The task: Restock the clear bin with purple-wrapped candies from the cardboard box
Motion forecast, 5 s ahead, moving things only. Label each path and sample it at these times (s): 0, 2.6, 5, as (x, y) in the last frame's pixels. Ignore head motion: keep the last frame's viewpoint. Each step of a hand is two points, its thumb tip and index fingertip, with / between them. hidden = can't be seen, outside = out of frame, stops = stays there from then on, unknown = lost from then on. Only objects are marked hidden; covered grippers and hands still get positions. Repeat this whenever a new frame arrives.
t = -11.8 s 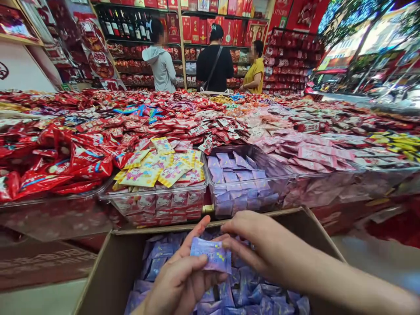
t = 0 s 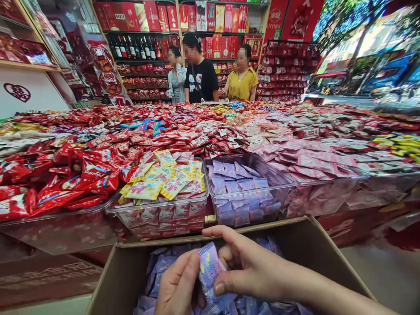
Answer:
right hand: (216, 299)/(203, 241) (238, 164)/(241, 160) unknown

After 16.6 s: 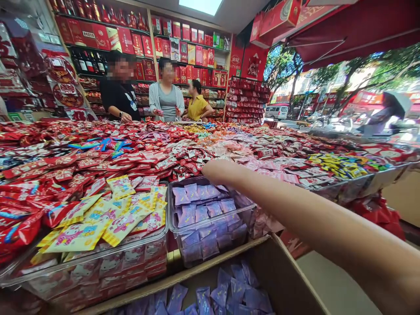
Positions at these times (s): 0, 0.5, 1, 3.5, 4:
purple-wrapped candy packet: hidden hidden outside (199, 209) (197, 212)

